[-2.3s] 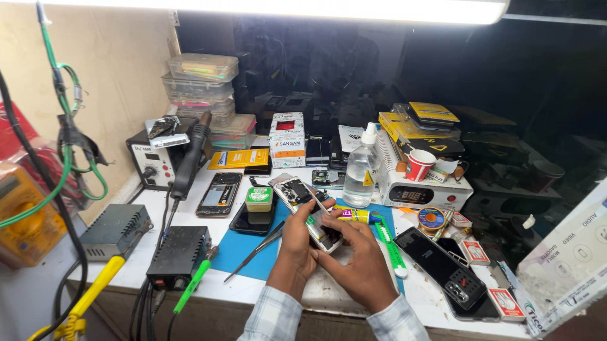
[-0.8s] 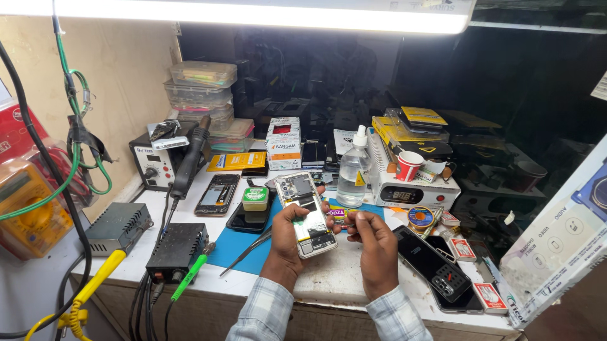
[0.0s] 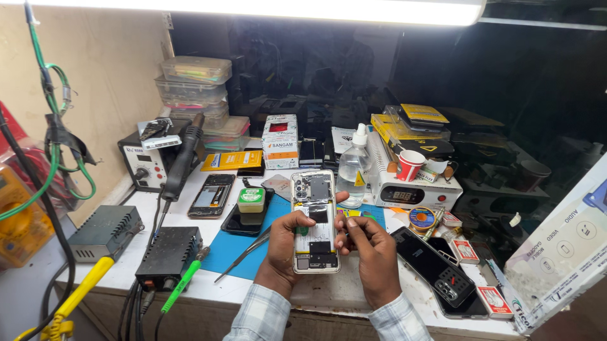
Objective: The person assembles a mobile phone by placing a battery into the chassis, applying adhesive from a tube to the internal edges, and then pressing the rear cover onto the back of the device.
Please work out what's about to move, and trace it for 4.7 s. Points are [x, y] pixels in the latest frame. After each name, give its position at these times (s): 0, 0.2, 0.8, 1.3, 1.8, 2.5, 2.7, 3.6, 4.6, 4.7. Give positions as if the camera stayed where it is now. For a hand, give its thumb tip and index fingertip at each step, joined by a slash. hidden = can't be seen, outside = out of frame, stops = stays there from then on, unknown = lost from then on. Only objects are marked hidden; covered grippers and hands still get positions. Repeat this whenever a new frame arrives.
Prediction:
white phone chassis with open back: [314, 222] [307, 218] [291, 217] [298, 214] [304, 218] [303, 216] [301, 216] [295, 214] [306, 216] [306, 216]
yellow T7000 glue tube: [351, 214] [351, 214] [351, 214] [338, 194] [339, 210] [339, 205] [337, 205] [329, 194] [323, 184] [323, 184]
small blue glue cap: [365, 217] [365, 217] [365, 217] [371, 199] [371, 212] [370, 205] [368, 205] [388, 186] hidden hidden
left hand: [306, 222]/[346, 194] [301, 216]/[330, 188] [287, 199]/[301, 192] [289, 196]/[313, 194] [301, 196]/[324, 202] [298, 196]/[323, 201] [294, 196]/[320, 200] [287, 196]/[311, 193] [294, 195]/[320, 196] [296, 194]/[325, 197]
right hand: [353, 222]/[339, 226] [350, 223]/[339, 225] [403, 199]/[387, 226] [353, 210]/[357, 192] [366, 192]/[371, 208] [369, 204]/[373, 203] [371, 209]/[373, 202] [389, 192]/[387, 187] [328, 216]/[330, 174] [330, 217]/[332, 173]

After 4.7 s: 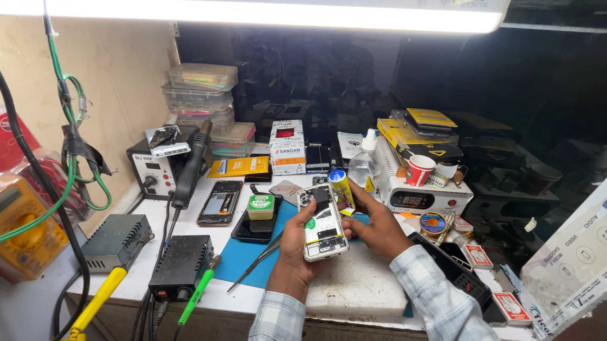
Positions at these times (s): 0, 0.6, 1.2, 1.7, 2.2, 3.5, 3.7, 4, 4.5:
yellow T7000 glue tube: [341, 190] [356, 155] [333, 180] [334, 181] [332, 185] [331, 203] [332, 206] [333, 215] [334, 222]
left hand: [311, 200]/[340, 203] [287, 194]/[332, 198] [293, 189]/[334, 199] [299, 191]/[334, 200] [299, 192]/[334, 201] [294, 193]/[333, 202] stops
right hand: [345, 223]/[347, 179] [360, 168]/[360, 152] [343, 189]/[343, 174] [342, 190]/[343, 176] [342, 194]/[341, 179] [347, 210]/[340, 195] [347, 214]/[341, 199] [349, 222]/[343, 206] [355, 232]/[345, 212]

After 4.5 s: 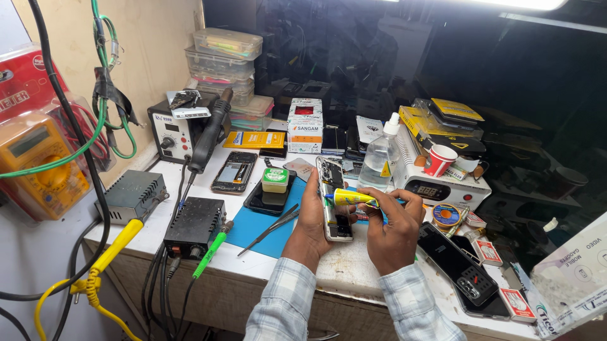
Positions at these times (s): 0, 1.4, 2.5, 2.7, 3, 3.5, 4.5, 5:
white phone chassis with open back: [334, 199] [331, 200] [332, 197] [330, 198] [329, 197] [322, 195] [316, 194] [317, 193]
yellow T7000 glue tube: [353, 198] [353, 218] [360, 234] [361, 235] [361, 235] [364, 232] [375, 232] [382, 227]
left hand: [311, 171]/[346, 181] [308, 169]/[343, 182] [307, 169]/[345, 182] [306, 169]/[345, 181] [303, 169]/[345, 177] [292, 170]/[336, 174] [283, 176]/[328, 173] [285, 175]/[329, 169]
right hand: [372, 211]/[364, 189] [366, 227]/[362, 208] [373, 244]/[370, 225] [371, 245]/[370, 226] [374, 244]/[372, 227] [377, 240]/[377, 225] [388, 239]/[388, 224] [392, 232]/[396, 222]

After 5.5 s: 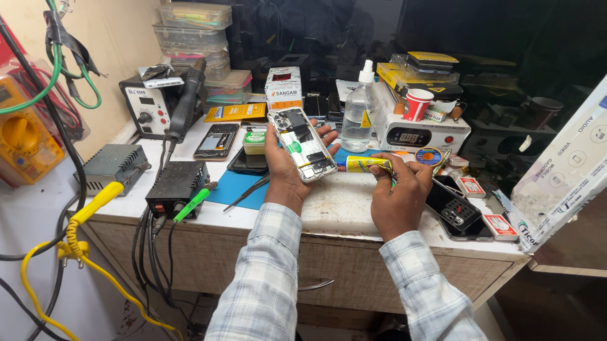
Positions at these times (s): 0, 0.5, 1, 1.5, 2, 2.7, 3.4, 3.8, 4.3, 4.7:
white phone chassis with open back: [303, 144] [312, 145] [317, 145] [319, 147] [321, 146] [325, 147] [327, 150] stops
yellow T7000 glue tube: [365, 164] [368, 163] [370, 160] [370, 155] [370, 144] [373, 130] [376, 119] [377, 114] [373, 111] [363, 108]
left hand: [270, 127]/[316, 119] [280, 123]/[320, 115] [289, 120]/[340, 123] [291, 121]/[332, 118] [294, 117]/[337, 118] [299, 117]/[342, 126] [304, 117]/[345, 119] [305, 116]/[345, 119] stops
right hand: [374, 167]/[379, 157] [377, 167]/[380, 157] [379, 164]/[381, 156] [378, 159]/[382, 150] [379, 146]/[384, 136] [381, 132]/[384, 125] [386, 121]/[388, 115] [389, 116]/[390, 110] [380, 111]/[384, 107] [372, 108]/[375, 102]

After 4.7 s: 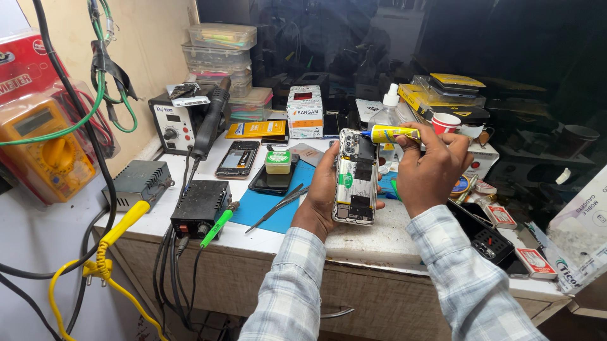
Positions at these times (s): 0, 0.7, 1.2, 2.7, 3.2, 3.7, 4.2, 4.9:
white phone chassis with open back: [357, 177] [356, 178] [354, 177] [340, 171] [331, 167] [330, 168] [329, 167] [348, 172]
yellow T7000 glue tube: [392, 134] [377, 131] [374, 143] [376, 153] [358, 143] [354, 144] [353, 144] [382, 158]
small blue glue cap: hidden hidden hidden hidden hidden hidden [379, 144] [415, 154]
left hand: [335, 142]/[375, 149] [337, 141]/[376, 150] [334, 142]/[374, 149] [312, 145]/[353, 142] [297, 147]/[339, 137] [296, 150]/[335, 140] [294, 149]/[335, 138] [322, 143]/[364, 146]
right hand: [402, 136]/[406, 129] [387, 133]/[390, 125] [384, 145]/[386, 136] [494, 212]/[491, 205] [404, 180]/[401, 174] [393, 194]/[393, 190] [381, 146]/[385, 144] [431, 146]/[414, 153]

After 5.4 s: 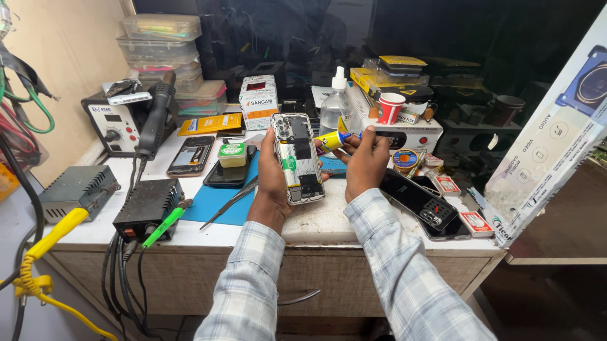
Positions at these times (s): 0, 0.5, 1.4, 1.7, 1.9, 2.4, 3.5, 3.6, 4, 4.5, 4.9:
small blue glue cap: [360, 135] [359, 136] [360, 138] [359, 138] [358, 138] [353, 136] [347, 137] [344, 137] [345, 141] [342, 136] [340, 136]
right hand: [372, 127]/[362, 137] [372, 126]/[361, 134] [373, 127]/[362, 137] [372, 127]/[362, 138] [371, 127]/[362, 139] [362, 130]/[358, 135] [356, 132]/[357, 133] [350, 133]/[351, 133] [351, 131]/[351, 138] [343, 129]/[339, 134] [344, 130]/[342, 138]

